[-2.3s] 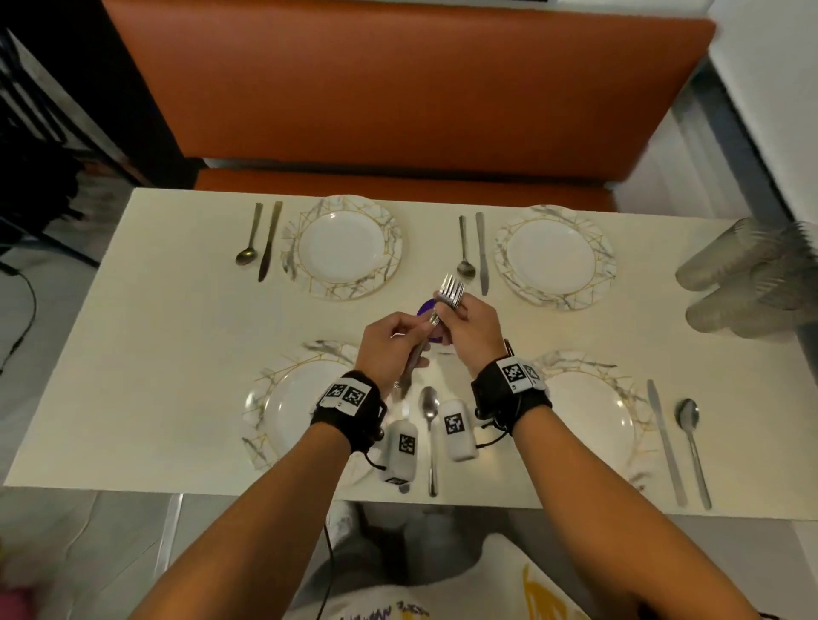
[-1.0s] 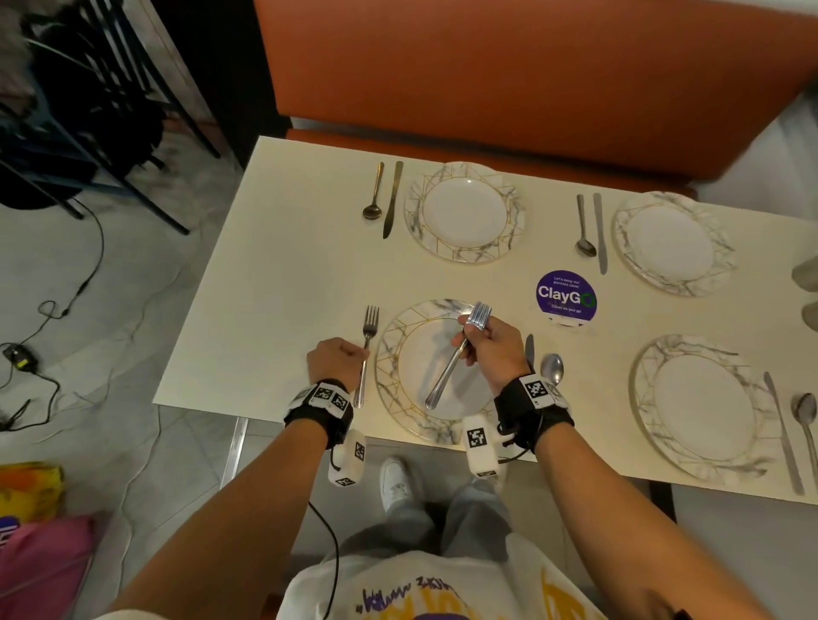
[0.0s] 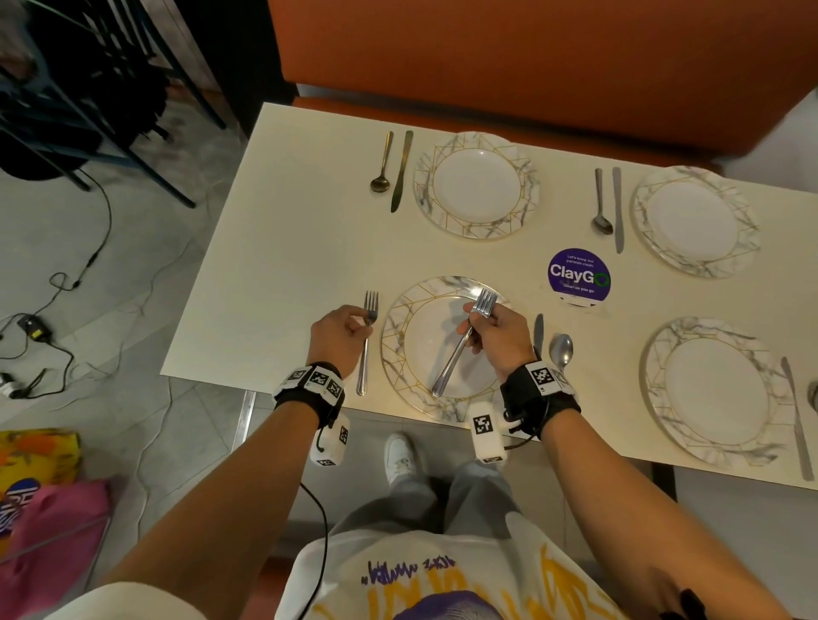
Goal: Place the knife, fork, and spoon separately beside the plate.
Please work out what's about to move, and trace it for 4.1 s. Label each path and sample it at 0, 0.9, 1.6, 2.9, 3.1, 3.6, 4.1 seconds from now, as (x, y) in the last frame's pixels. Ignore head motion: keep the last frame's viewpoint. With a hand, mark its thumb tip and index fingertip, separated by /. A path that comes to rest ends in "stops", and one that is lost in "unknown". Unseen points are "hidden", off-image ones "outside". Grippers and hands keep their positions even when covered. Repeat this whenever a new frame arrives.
bunch of silver forks: (464, 341) (477, 344) (614, 355) (711, 388) (708, 390) (673, 389) (663, 404)
silver table knife: (538, 335) (538, 335) (538, 335) (538, 335) (538, 335) (545, 361) (538, 368)
left hand: (366, 329)/(368, 319) (365, 312)/(363, 308) (614, 347)/(606, 340) (629, 372)/(634, 374) (632, 371)/(632, 374) (565, 387)/(559, 376) (563, 415)/(559, 395)
right hand: (475, 314)/(465, 308) (489, 316)/(483, 312) (620, 321)/(615, 330) (711, 351)/(704, 361) (709, 353)/(700, 361) (673, 354)/(667, 360) (665, 369)/(656, 371)

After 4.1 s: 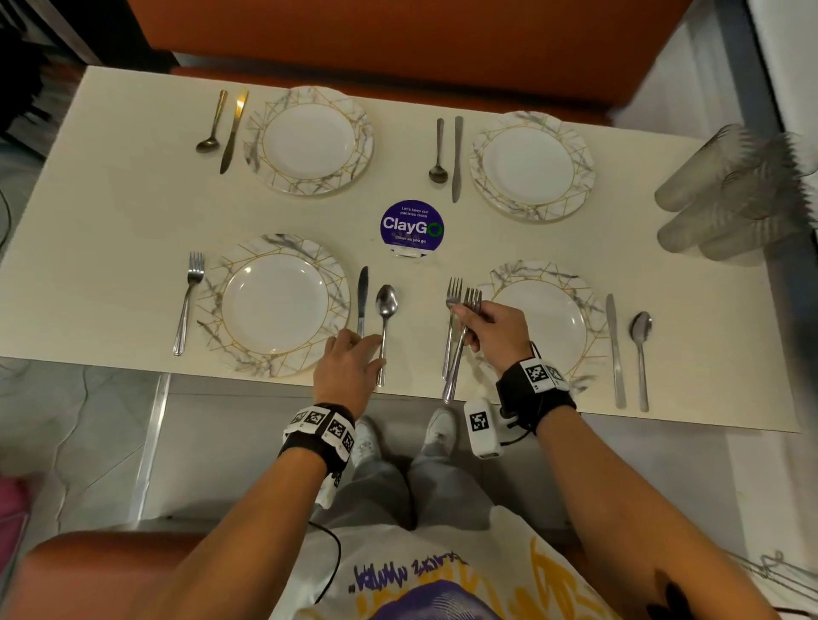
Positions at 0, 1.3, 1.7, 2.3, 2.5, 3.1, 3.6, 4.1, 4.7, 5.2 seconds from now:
silver fork: hidden hidden hidden hidden hidden (596, 197) (611, 179) (602, 181) (602, 175) (604, 173)
silver fork: hidden hidden hidden hidden hidden (550, 172) (548, 206) (528, 217) (525, 217) (504, 203)
bunch of silver forks: (461, 343) (456, 341) (471, 338) (572, 282) (599, 245) hidden hidden hidden hidden hidden
left hand: (380, 363)/(378, 343) (361, 355)/(362, 340) (457, 325)/(454, 325) (570, 278)/(575, 279) (594, 242)/(597, 254) (585, 158)/(569, 161) (558, 201)/(562, 205) (540, 209)/(542, 213) (534, 211)/(538, 210) (511, 191)/(518, 176)
right hand: (460, 307)/(458, 311) (452, 308)/(451, 309) (471, 303)/(477, 307) (586, 245)/(583, 255) (615, 201)/(617, 205) (616, 208)/(609, 202) (608, 196)/(606, 197) (602, 198)/(602, 198) (611, 192)/(608, 191) (531, 133)/(528, 139)

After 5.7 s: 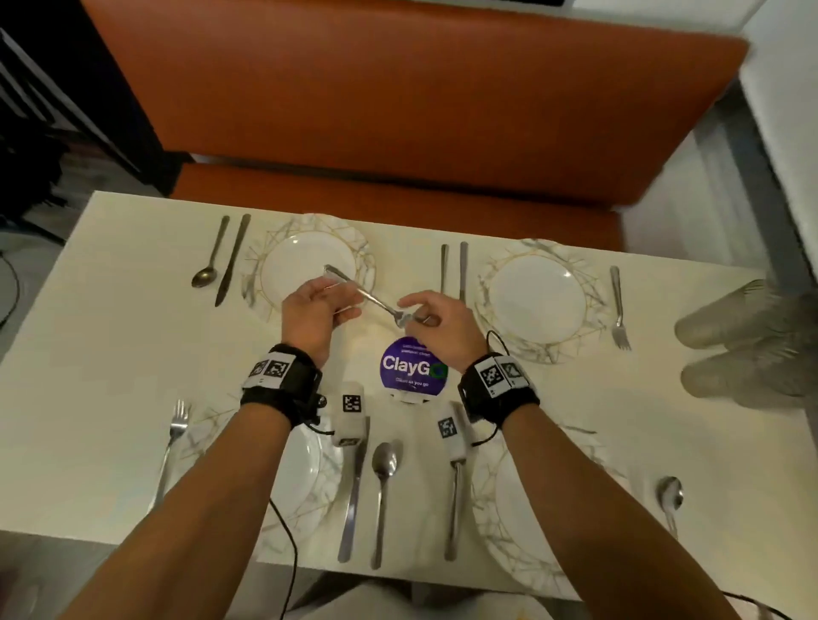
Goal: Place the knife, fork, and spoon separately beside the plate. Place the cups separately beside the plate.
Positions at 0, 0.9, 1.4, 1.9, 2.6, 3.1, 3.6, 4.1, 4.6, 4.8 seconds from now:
silver fork: (373, 299) (384, 279) stops
ribbed clear glass: (731, 375) (731, 375) (731, 375) (731, 375) (743, 360) (728, 377) (656, 387) (380, 358) (224, 328) (223, 328)
ribbed clear glass: (786, 382) (786, 382) (786, 382) (786, 382) (786, 363) (768, 404) (730, 378) (465, 326) (324, 341) (323, 338)
left hand: (352, 292)/(344, 286) (333, 358)/(343, 355) (332, 348)/(341, 345) (520, 331)/(533, 334) (793, 412)/outside (769, 414)/outside (737, 411)/(697, 348) (402, 333)/(375, 300) (237, 338)/(210, 295) (238, 341)/(209, 293)
right hand: (403, 320)/(403, 305) (384, 294)/(389, 296) (390, 294)/(393, 303) (579, 324)/(570, 319) outside outside (760, 401)/(802, 359) (447, 365)/(465, 302) (264, 371)/(291, 316) (253, 359)/(293, 308)

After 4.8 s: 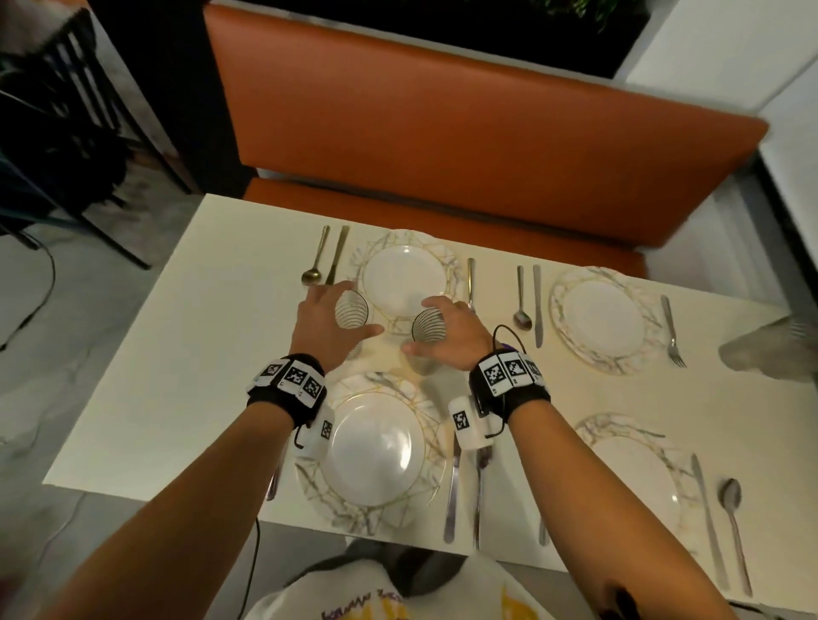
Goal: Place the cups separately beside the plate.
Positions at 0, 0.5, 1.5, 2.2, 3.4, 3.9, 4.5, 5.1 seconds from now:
ribbed clear glass: (349, 321) (349, 315) (334, 304) stops
ribbed clear glass: (428, 337) (457, 365) (455, 365) stops
ribbed clear glass: (760, 345) (760, 345) (760, 345) (760, 345) (766, 341) (642, 350) (594, 356) (598, 357)
ribbed clear glass: (796, 354) (796, 354) (796, 354) (796, 354) (776, 352) (675, 378) (673, 402) (685, 412)
left hand: (382, 329)/(351, 287) (380, 323)/(351, 287) (356, 301)/(319, 263) (695, 331)/(694, 325) (810, 367)/(797, 312) (671, 372)/(658, 317) (611, 384)/(608, 329) (607, 384)/(606, 330)
right hand: (401, 345)/(423, 305) (436, 357)/(450, 340) (441, 345)/(466, 329) (740, 367)/(736, 362) outside (740, 402)/(736, 358) (717, 430)/(711, 383) (718, 420)/(726, 393)

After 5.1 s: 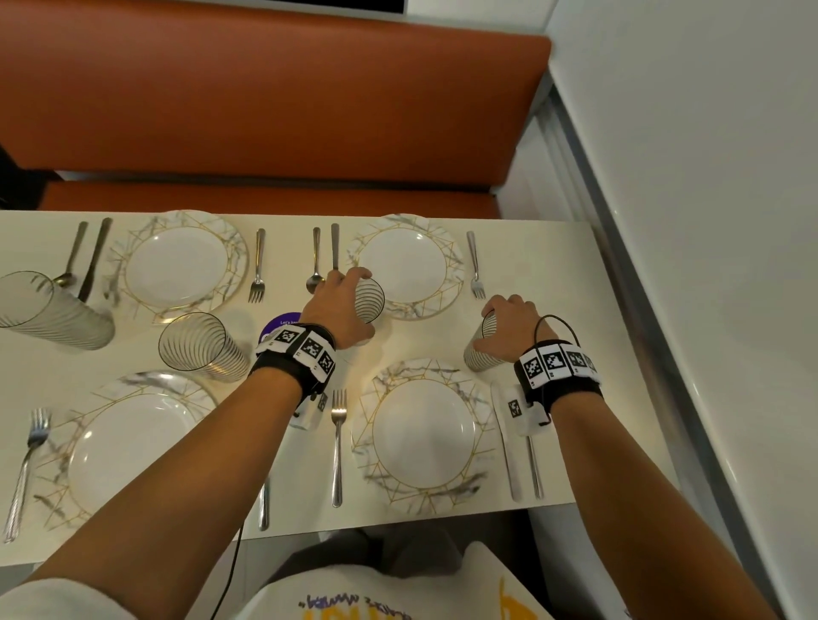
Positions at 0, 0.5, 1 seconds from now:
left hand: (369, 333)/(365, 278) (373, 336)/(364, 277) (368, 358)/(337, 274)
right hand: (474, 344)/(489, 316) (478, 346)/(491, 316) (459, 330)/(479, 302)

